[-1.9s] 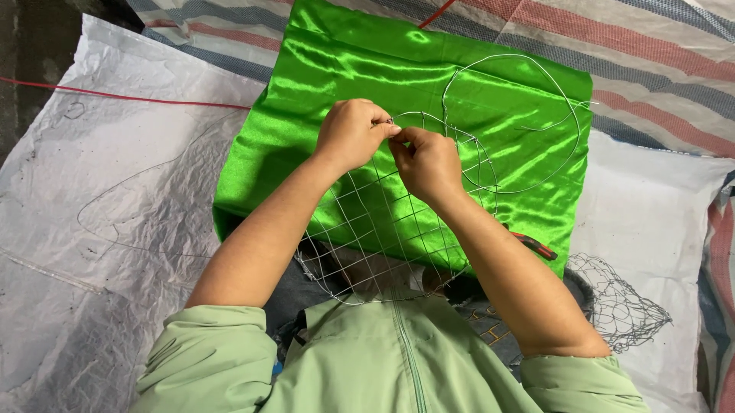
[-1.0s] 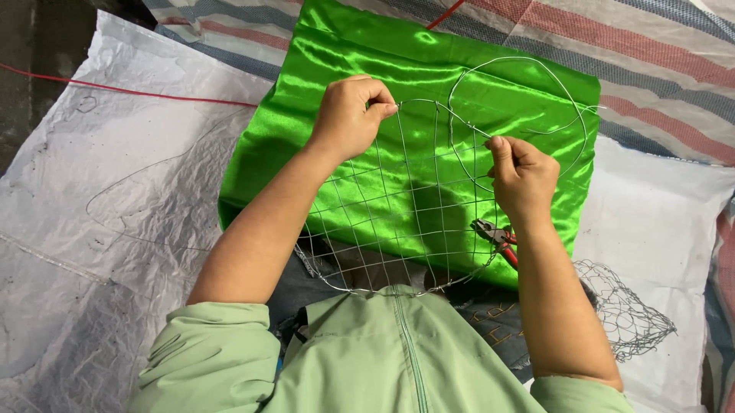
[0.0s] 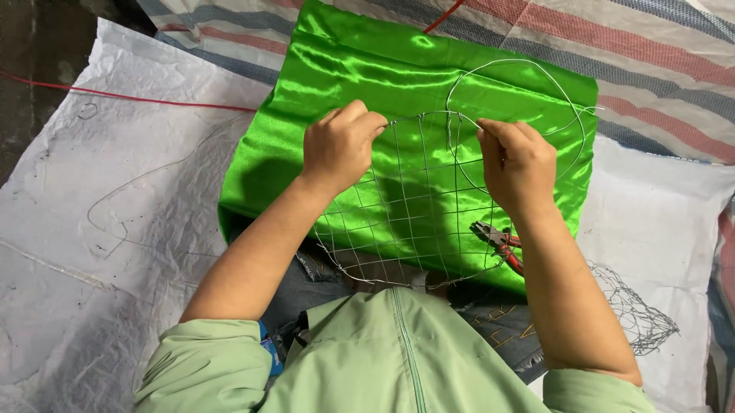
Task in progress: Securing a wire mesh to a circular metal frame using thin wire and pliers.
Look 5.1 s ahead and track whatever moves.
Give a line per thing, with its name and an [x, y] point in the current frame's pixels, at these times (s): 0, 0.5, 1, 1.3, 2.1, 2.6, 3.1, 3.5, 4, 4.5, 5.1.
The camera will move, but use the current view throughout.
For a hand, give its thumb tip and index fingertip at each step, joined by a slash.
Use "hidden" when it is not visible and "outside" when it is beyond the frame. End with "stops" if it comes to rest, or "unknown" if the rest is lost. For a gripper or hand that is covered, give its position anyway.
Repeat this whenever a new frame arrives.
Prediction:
round wire mesh frame: [410, 201] [406, 208] [408, 195] [418, 191] [411, 186] [419, 194] [428, 172] [406, 163] [386, 124] [388, 151] [396, 169]
left hand: [378, 125]/[381, 127] [377, 124]/[378, 129] [366, 106]/[383, 113] [390, 75]/[404, 83] [405, 77]/[406, 73] [383, 100]/[397, 76] [337, 95]/[334, 77] [250, 154]/[296, 126] [297, 167]/[304, 152] [302, 150]/[299, 146] [250, 291]/[242, 291]
right hand: [485, 131]/[479, 124] [489, 141]/[474, 130] [503, 146]/[486, 122] [524, 130]/[506, 104] [516, 121]/[507, 106] [512, 126]/[502, 118] [542, 120]/[526, 114] [518, 123]/[503, 122] [499, 136]/[488, 133] [482, 177]/[479, 169] [494, 179]/[493, 174]

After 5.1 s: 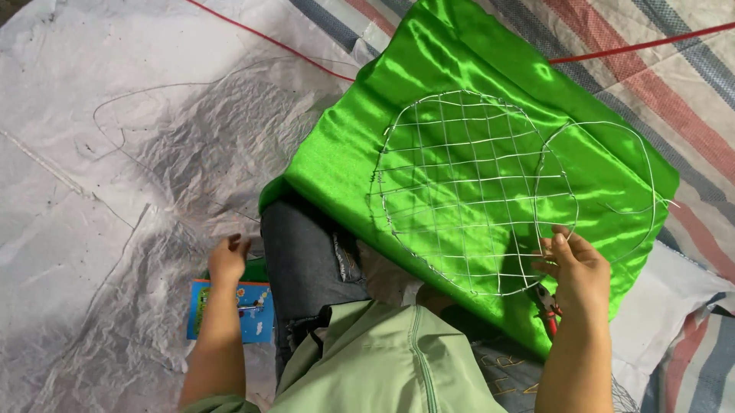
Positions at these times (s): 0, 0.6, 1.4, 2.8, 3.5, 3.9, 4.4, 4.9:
long thin wire: [126, 95] [126, 95] [85, 170] [506, 86] [500, 91] [502, 91] [498, 92] [494, 95]
left hand: [248, 242]/[237, 237] [283, 243]/[280, 237] outside/[6, 100] [522, 69]/[520, 69] [500, 74]/[492, 73] [502, 76]/[494, 77] [500, 89]/[488, 88] [492, 86]/[491, 73]
right hand: [560, 238]/[556, 229] [599, 235]/[599, 239] [615, 248]/[615, 240] [531, 254]/[525, 253] [516, 231]/[518, 240] [518, 233]/[517, 234] stops

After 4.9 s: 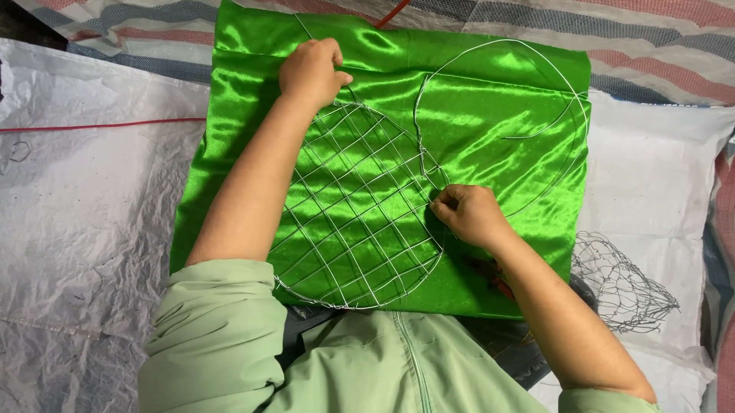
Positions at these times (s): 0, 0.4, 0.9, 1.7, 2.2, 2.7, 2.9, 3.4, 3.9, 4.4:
red-handled pliers: [498, 279] [498, 279] [498, 279] [498, 279] [498, 279] [496, 306] [441, 317] [414, 305] stops
long thin wire: [348, 87] [356, 94] [355, 95] [352, 84] [354, 207] [349, 277] [334, 295] [306, 335] [305, 348] [304, 345]
left hand: [344, 78]/[334, 68] [352, 89]/[350, 93] [349, 85]/[348, 87] [347, 72]/[342, 73] [350, 207]/[349, 211] [390, 259]/[386, 259] [380, 277]/[377, 275] [390, 284]/[389, 283] [402, 290]/[399, 291] [398, 291]/[395, 289]
right hand: [439, 207]/[440, 206] [439, 207]/[440, 206] [440, 206]/[443, 208] [448, 208]/[451, 212] [512, 302]/[536, 265] [493, 337]/[487, 299] [429, 349]/[423, 333] [411, 331]/[404, 309] [413, 322]/[409, 306] [409, 321]/[413, 319]

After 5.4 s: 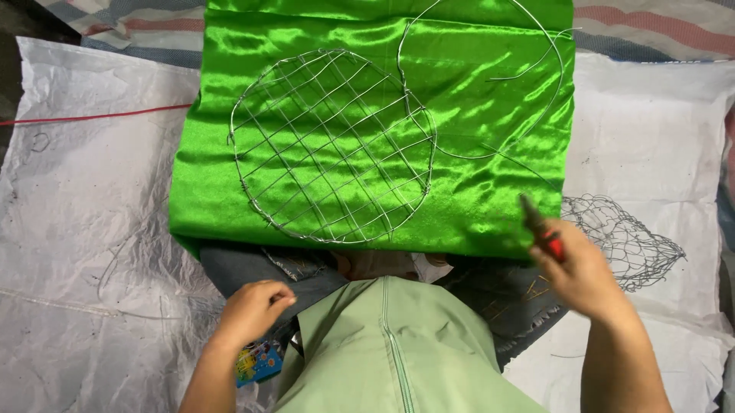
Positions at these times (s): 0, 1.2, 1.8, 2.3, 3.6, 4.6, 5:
round wire mesh frame: [333, 147] [333, 147] [333, 147] [333, 147] [333, 147] [300, 149] [310, 148]
red-handled pliers: [547, 235] [508, 163] [507, 162] [500, 167] [485, 178] stops
short cut wire piece: [517, 162] [517, 162] [517, 162] [547, 147] [441, 109] [379, 114] [386, 111]
left hand: [289, 302]/[287, 301] [233, 261]/[220, 240] [495, 244]/[494, 235] [562, 175]/[559, 171] [362, 87]/[356, 63] [303, 27]/[297, 43] [303, 29]/[295, 39]
right hand: [538, 256]/[535, 229] [525, 174]/[528, 165] [515, 164]/[518, 154] [486, 166]/[495, 157] [443, 164]/[438, 162] [387, 137]/[387, 130] [398, 141]/[401, 124]

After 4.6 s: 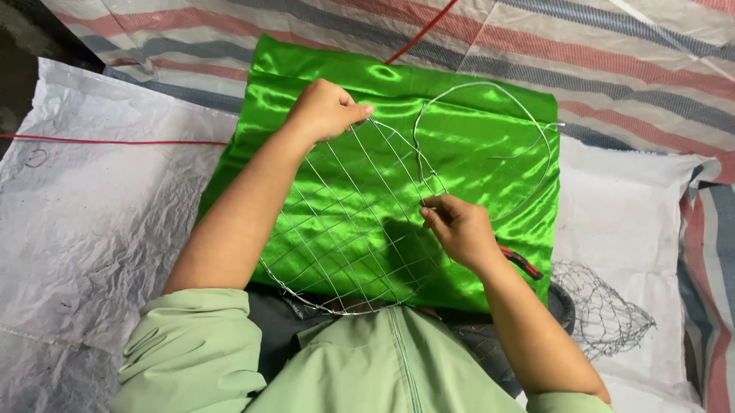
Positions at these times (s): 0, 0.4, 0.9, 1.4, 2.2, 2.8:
round wire mesh frame: [350, 216] [358, 215] [358, 213] [375, 208] [351, 220] [352, 233]
short cut wire piece: [413, 189] [422, 188] [409, 194] [426, 174] [478, 184] [512, 240]
left hand: [366, 114]/[356, 124] [364, 115]/[354, 120] [355, 109]/[346, 117] [331, 97]/[330, 121] [313, 129]/[306, 139] [414, 211]/[406, 194]
right hand: [425, 213]/[424, 206] [435, 218]/[439, 204] [450, 248]/[445, 245] [496, 220]/[487, 220] [544, 213]/[542, 214] [586, 268]/[583, 269]

